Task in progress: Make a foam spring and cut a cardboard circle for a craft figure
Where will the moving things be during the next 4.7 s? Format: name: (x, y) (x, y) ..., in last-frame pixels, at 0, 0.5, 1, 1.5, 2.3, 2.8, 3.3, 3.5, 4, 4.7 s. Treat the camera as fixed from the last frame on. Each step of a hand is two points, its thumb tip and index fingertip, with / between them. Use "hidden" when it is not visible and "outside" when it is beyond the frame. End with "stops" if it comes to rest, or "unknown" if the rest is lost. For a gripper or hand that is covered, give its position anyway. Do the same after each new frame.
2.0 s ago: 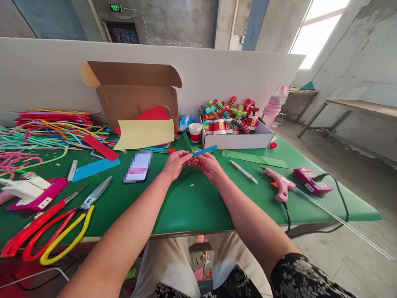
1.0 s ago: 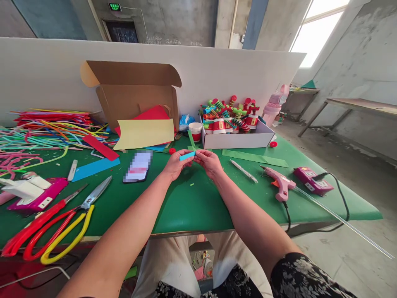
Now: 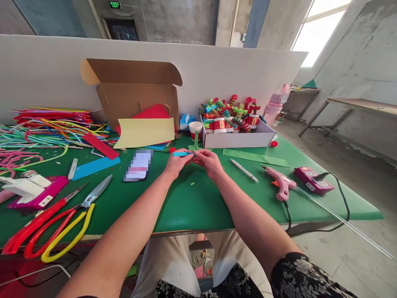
left hand: (197, 154)/(192, 154) (195, 153)/(193, 156) (196, 154)/(191, 157) (195, 152)/(191, 154) (195, 151)/(191, 153) (194, 151)/(192, 154) (198, 154)/(196, 154) (195, 151)/(194, 154) (194, 152)/(192, 156) (188, 144)/(188, 152)

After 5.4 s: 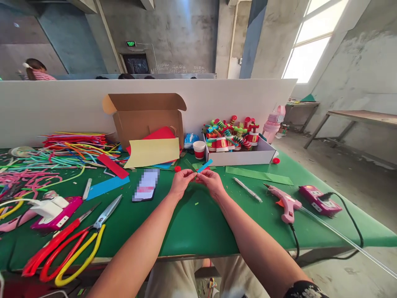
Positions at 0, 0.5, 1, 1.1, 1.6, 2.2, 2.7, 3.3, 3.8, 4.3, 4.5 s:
right hand: (196, 173)/(199, 175) (196, 173)/(199, 176) (198, 170)/(200, 174) (202, 167)/(203, 171) (199, 172)/(199, 174) (197, 172)/(198, 174) stops

